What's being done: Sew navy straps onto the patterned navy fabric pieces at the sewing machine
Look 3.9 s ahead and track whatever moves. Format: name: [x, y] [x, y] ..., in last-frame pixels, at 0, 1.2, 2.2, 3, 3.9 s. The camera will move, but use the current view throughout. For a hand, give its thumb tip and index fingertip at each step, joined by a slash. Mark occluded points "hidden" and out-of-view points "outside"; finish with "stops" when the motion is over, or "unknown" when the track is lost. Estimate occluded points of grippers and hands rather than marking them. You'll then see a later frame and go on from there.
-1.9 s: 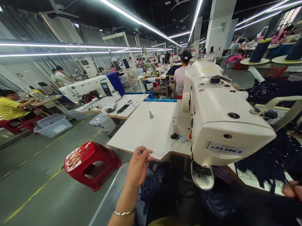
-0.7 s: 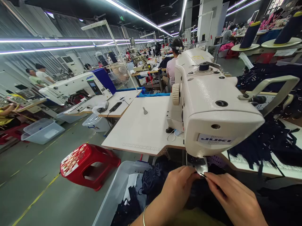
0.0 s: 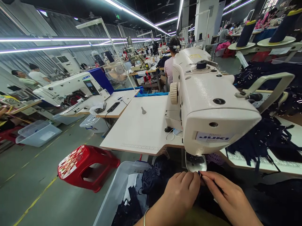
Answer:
navy strap with slider: [202, 178] [201, 185] [212, 180] [224, 184] [203, 163]
left hand: [197, 183]/[200, 176] [189, 179]/[191, 179] [199, 193]/[201, 194] [206, 190]/[206, 190] [198, 181]/[204, 171]
right hand: [207, 180]/[200, 175] [210, 186]/[207, 189] [207, 185]/[207, 187] [213, 189]/[213, 192] [204, 153]/[201, 149]

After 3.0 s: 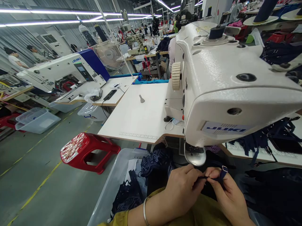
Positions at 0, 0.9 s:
navy strap with slider: [222, 173] [201, 153]
left hand: [203, 179]/[203, 179] [196, 170]/[202, 161]
right hand: [210, 178]/[210, 180] [204, 144]/[200, 140]

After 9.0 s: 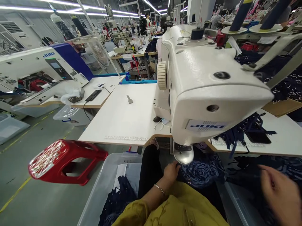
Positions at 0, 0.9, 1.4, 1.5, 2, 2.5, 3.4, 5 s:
patterned navy fabric piece: [203, 171] [198, 184] [197, 178] [198, 179] [196, 177] [196, 177] [196, 178] [190, 175]
navy strap with slider: hidden [190, 174] [189, 152] [189, 151] [190, 151] [189, 151] [189, 151] hidden
left hand: [184, 171]/[182, 166] [183, 173]/[177, 177] [183, 162]/[184, 153] [187, 167]/[189, 156] [184, 167]/[187, 154] [183, 164]/[186, 152] [183, 164]/[186, 153] [144, 159]/[147, 163]

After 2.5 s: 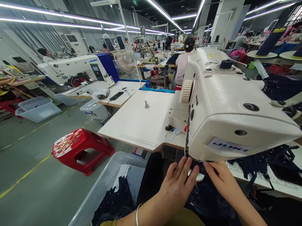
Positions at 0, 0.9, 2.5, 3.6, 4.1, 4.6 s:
patterned navy fabric piece: [205, 198] [205, 198] [200, 192] [203, 194] [205, 193] [212, 196]
left hand: [193, 180]/[198, 167] [193, 180]/[197, 168] [156, 163]/[159, 167] [188, 181]/[196, 168] [188, 179]/[196, 167] [181, 172]/[195, 165]
right hand: [204, 164]/[198, 162] [204, 165]/[198, 162] [213, 179]/[213, 181] [204, 161]/[205, 164] [203, 160]/[201, 159] [229, 161]/[226, 164]

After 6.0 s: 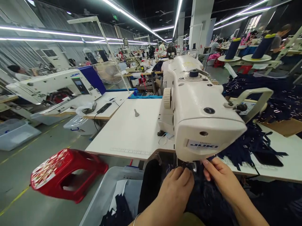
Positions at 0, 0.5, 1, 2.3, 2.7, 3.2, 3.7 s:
patterned navy fabric piece: [203, 196] [199, 195] [197, 195] [206, 190] [207, 191] [205, 189] [203, 187]
navy strap with slider: [204, 168] [195, 167] [195, 168] [198, 169] [199, 169] [197, 169] [195, 168]
left hand: [192, 182]/[192, 173] [189, 183]/[193, 176] [188, 187]/[195, 179] [196, 187]/[195, 169] [196, 184]/[194, 168] [198, 182]/[194, 168] [199, 185]/[192, 168]
right hand: [202, 160]/[200, 165] [195, 162]/[198, 165] [194, 162]/[195, 161] [193, 150]/[192, 146] [193, 153]/[194, 155] [191, 150]/[190, 143] [188, 153]/[187, 149]

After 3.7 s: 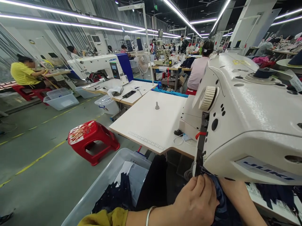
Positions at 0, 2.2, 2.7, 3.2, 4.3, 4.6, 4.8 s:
patterned navy fabric piece: [223, 206] [192, 184] [174, 183] [209, 219] outside outside outside
navy strap with slider: [216, 181] [218, 178] hidden hidden [223, 215] [223, 206] [222, 207]
left hand: [218, 202]/[213, 180] [158, 167]/[153, 170] [139, 149]/[141, 150] [202, 198]/[205, 197] outside outside/[217, 223] [225, 225]/[210, 211]

